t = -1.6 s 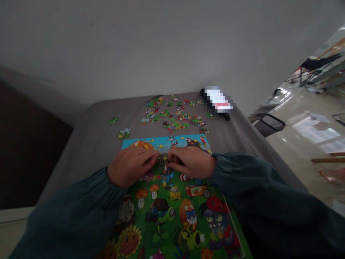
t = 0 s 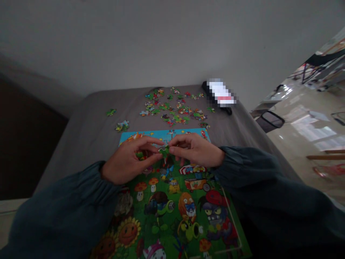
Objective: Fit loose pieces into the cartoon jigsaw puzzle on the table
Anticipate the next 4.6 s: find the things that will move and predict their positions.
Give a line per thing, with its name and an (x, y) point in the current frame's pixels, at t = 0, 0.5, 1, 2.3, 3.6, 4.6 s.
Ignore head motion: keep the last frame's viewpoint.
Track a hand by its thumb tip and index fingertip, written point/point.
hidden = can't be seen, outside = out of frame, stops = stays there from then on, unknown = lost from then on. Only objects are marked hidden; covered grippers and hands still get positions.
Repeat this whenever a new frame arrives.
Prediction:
small green jigsaw piece: (165, 151) (180, 175) (190, 155) (201, 154) (163, 225) hidden
left hand: (163, 156)/(163, 146) (165, 165)/(161, 166) (149, 152)/(144, 153) (124, 133)/(121, 137) (139, 139)/(128, 146) (139, 142)/(129, 150)
right hand: (167, 153)/(168, 152) (182, 176)/(181, 177) (192, 152)/(189, 151) (201, 150)/(199, 151) (168, 227)/(164, 229) (191, 124)/(189, 125)

